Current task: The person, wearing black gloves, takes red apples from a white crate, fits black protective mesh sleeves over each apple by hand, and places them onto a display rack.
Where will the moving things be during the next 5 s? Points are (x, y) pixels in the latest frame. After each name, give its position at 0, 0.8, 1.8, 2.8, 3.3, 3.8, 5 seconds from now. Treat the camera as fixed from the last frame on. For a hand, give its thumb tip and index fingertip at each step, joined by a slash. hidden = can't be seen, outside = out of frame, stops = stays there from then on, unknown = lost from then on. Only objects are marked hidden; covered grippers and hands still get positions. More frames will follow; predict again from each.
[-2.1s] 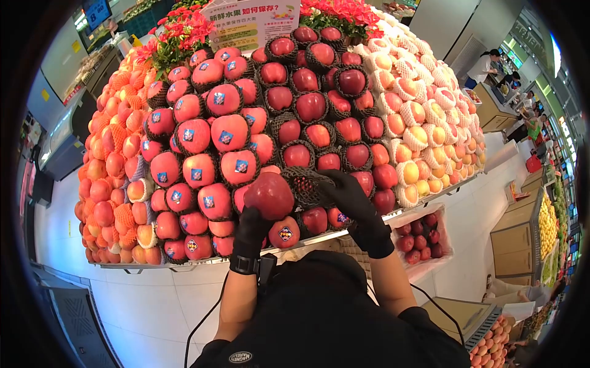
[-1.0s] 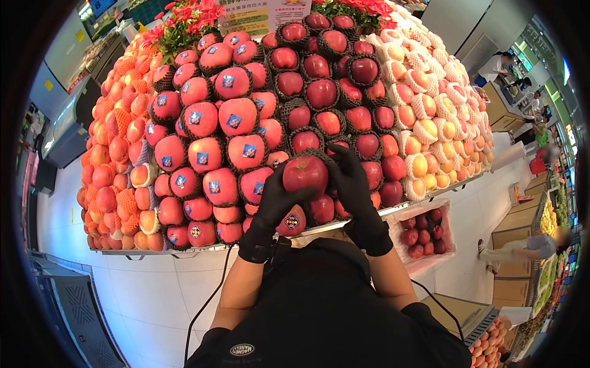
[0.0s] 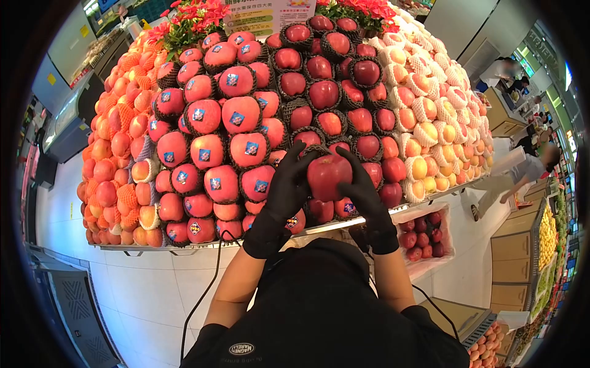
dark red apple: (329, 177) (316, 171) (325, 164) (316, 185) (315, 183) (319, 174) (321, 207)
black mesh sleeve: (320, 153) (313, 154) (324, 147) (315, 163) (314, 163) (318, 157) (320, 187)
left hand: (310, 182)/(317, 152) (296, 181)/(293, 151) (309, 184)/(297, 156) (320, 200)/(310, 166) (321, 194)/(302, 158) (315, 188)/(305, 158) (315, 187)/(314, 180)
right hand: (336, 188)/(341, 149) (314, 179)/(337, 147) (320, 175)/(348, 142) (335, 167)/(337, 162) (343, 176)/(343, 159) (319, 191)/(328, 156) (324, 210)/(327, 177)

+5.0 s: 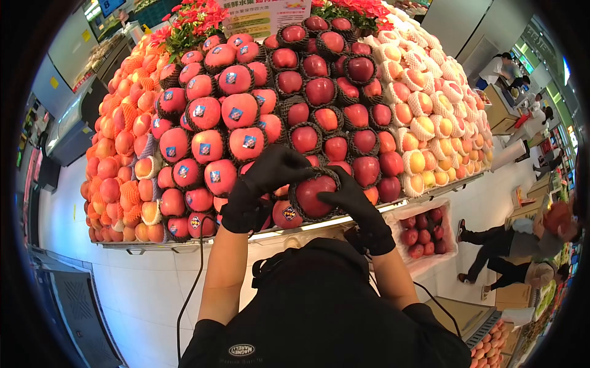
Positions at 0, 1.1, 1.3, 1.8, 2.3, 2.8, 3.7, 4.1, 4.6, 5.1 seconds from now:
dark red apple: (316, 195) (329, 166) (325, 159) (316, 163) (316, 160) (326, 160) (335, 161) (356, 165) (387, 150) (367, 134)
black mesh sleeve: (314, 176) (328, 148) (324, 140) (314, 144) (314, 141) (318, 156) (338, 161) (361, 165) (381, 149) (361, 134)
left hand: (309, 175)/(309, 169) (325, 193)/(305, 139) (322, 181)/(301, 141) (306, 167)/(305, 151) (299, 163)/(303, 153) (322, 175)/(313, 152) (328, 181)/(318, 150) (325, 185)/(317, 160) (294, 176)/(292, 163) (286, 177)/(288, 166)
right hand: (318, 197)/(322, 167) (337, 162)/(337, 146) (338, 156)/(336, 143) (336, 153)/(333, 149) (341, 149)/(342, 141) (317, 186)/(342, 139) (340, 165)/(337, 149) (363, 164)/(359, 153) (380, 146)/(387, 136) (356, 133)/(380, 121)

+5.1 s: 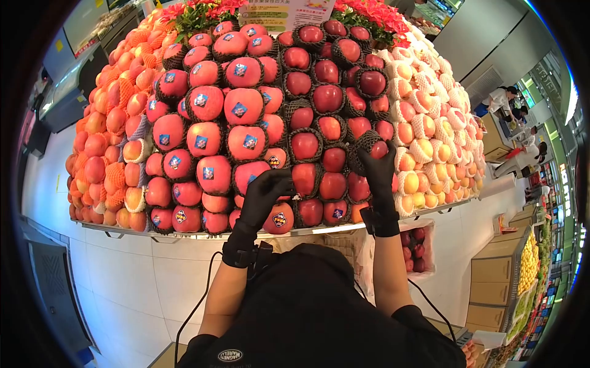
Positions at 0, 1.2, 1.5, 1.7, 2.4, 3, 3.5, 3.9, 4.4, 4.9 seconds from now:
dark red apple: (371, 152) (354, 159) (354, 159) (355, 154) (353, 144) (354, 159) stops
black mesh sleeve: (364, 150) (346, 157) (345, 156) (346, 152) (342, 142) (344, 154) (349, 153) stops
left hand: (285, 186)/(288, 174) (292, 184)/(297, 176) (299, 188)/(300, 179) (293, 189)/(297, 179) (294, 190)/(297, 180) (297, 189)/(302, 182) (283, 181)/(280, 196) (290, 188)/(283, 199) (313, 181)/(306, 192) (337, 178)/(341, 195)
right hand: (361, 149)/(386, 140) (340, 164)/(356, 142) (340, 160)/(353, 143) (345, 156)/(357, 136) (342, 149)/(352, 128) (345, 164)/(368, 144) (379, 179)/(378, 187) (391, 210)/(390, 217) (399, 234)/(400, 242) (389, 259)/(388, 263)

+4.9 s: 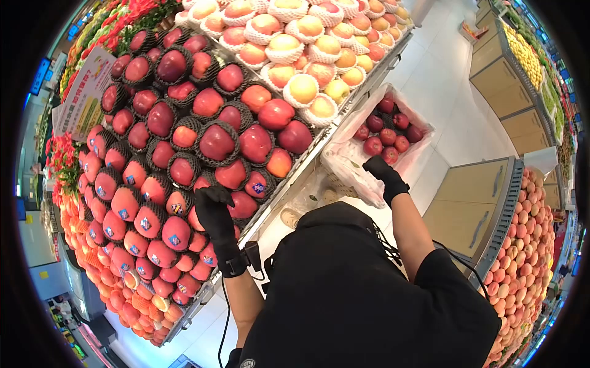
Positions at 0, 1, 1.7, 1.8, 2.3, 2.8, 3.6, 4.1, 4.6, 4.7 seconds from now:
red apple with yellow patch: (390, 155) (390, 155) (390, 155) (390, 155) (389, 153) (388, 155) (392, 123) (343, 99) (297, 151) (291, 154)
left hand: (199, 191)/(215, 199) (238, 197)/(262, 202) (260, 191)/(273, 206) (263, 189)/(274, 205) (281, 182)/(287, 196) (264, 190)/(281, 197) (277, 189)/(273, 176) (283, 183)/(268, 167) (323, 168)/(276, 145) (318, 170)/(270, 150)
right hand: (363, 166)/(367, 170) (373, 173)/(374, 178) (393, 163)/(394, 163) (395, 160)/(397, 158) (387, 160)/(398, 146) (383, 159)/(397, 150) (394, 122)/(400, 114) (355, 110)/(353, 80) (316, 169)/(302, 120) (316, 174)/(296, 122)

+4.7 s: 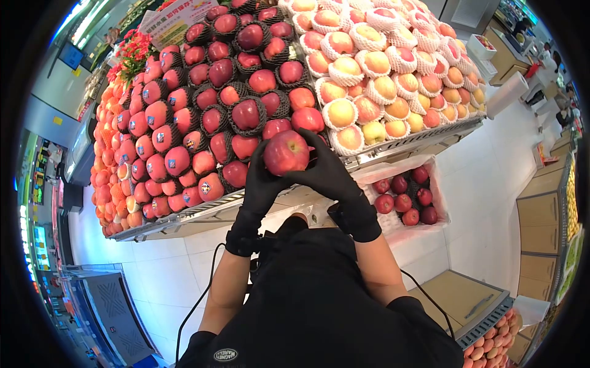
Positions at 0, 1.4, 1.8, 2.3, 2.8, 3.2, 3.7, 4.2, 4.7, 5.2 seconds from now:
red apple with yellow patch: (287, 154) (232, 140) (209, 136) (193, 134) (194, 120) (186, 121) (188, 118) (185, 122) (179, 127) (179, 124)
left hand: (296, 178)/(270, 139) (239, 161)/(211, 126) (213, 153)/(190, 124) (186, 152)/(180, 125) (177, 135)/(177, 119) (168, 133)/(177, 121) (167, 131)/(169, 118) (171, 146)/(164, 117) (170, 148)/(162, 120) (166, 144)/(162, 130)
right hand: (285, 176)/(300, 129) (225, 165)/(232, 116) (193, 158)/(202, 117) (196, 130)/(203, 120) (189, 122)/(200, 104) (186, 115)/(190, 109) (182, 121)/(191, 102) (188, 120)/(191, 105) (175, 124)/(174, 112) (170, 128)/(179, 107)

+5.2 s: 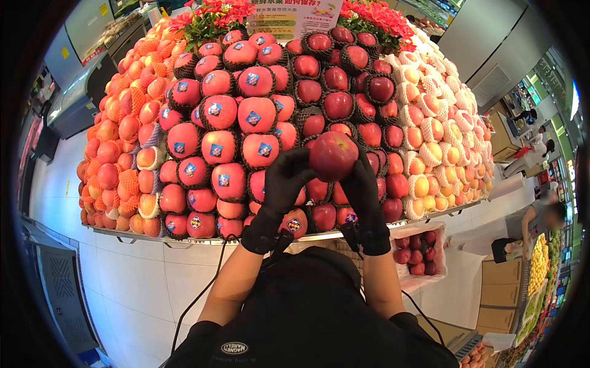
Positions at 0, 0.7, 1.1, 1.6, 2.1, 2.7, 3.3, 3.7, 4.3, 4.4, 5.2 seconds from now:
red apple with yellow patch: (333, 155) (331, 161) (332, 163) (338, 165) (336, 169) (323, 164) (291, 151) (291, 153) (322, 167) (329, 168) (359, 185)
left hand: (314, 175)/(308, 152) (332, 187)/(319, 142) (333, 191)/(317, 147) (333, 191)/(320, 147) (335, 198)/(323, 150) (330, 178)/(312, 148) (300, 168)/(309, 153) (296, 176)/(314, 162) (336, 191)/(316, 150) (342, 192)/(323, 150) (369, 208)/(353, 173)
right hand: (345, 164)/(345, 138) (332, 186)/(347, 139) (340, 187)/(350, 144) (342, 192)/(358, 147) (348, 189)/(358, 154) (348, 185)/(350, 160) (339, 188)/(334, 176) (329, 194)/(322, 184) (345, 196)/(338, 187) (351, 196)/(344, 189) (413, 223)/(410, 230)

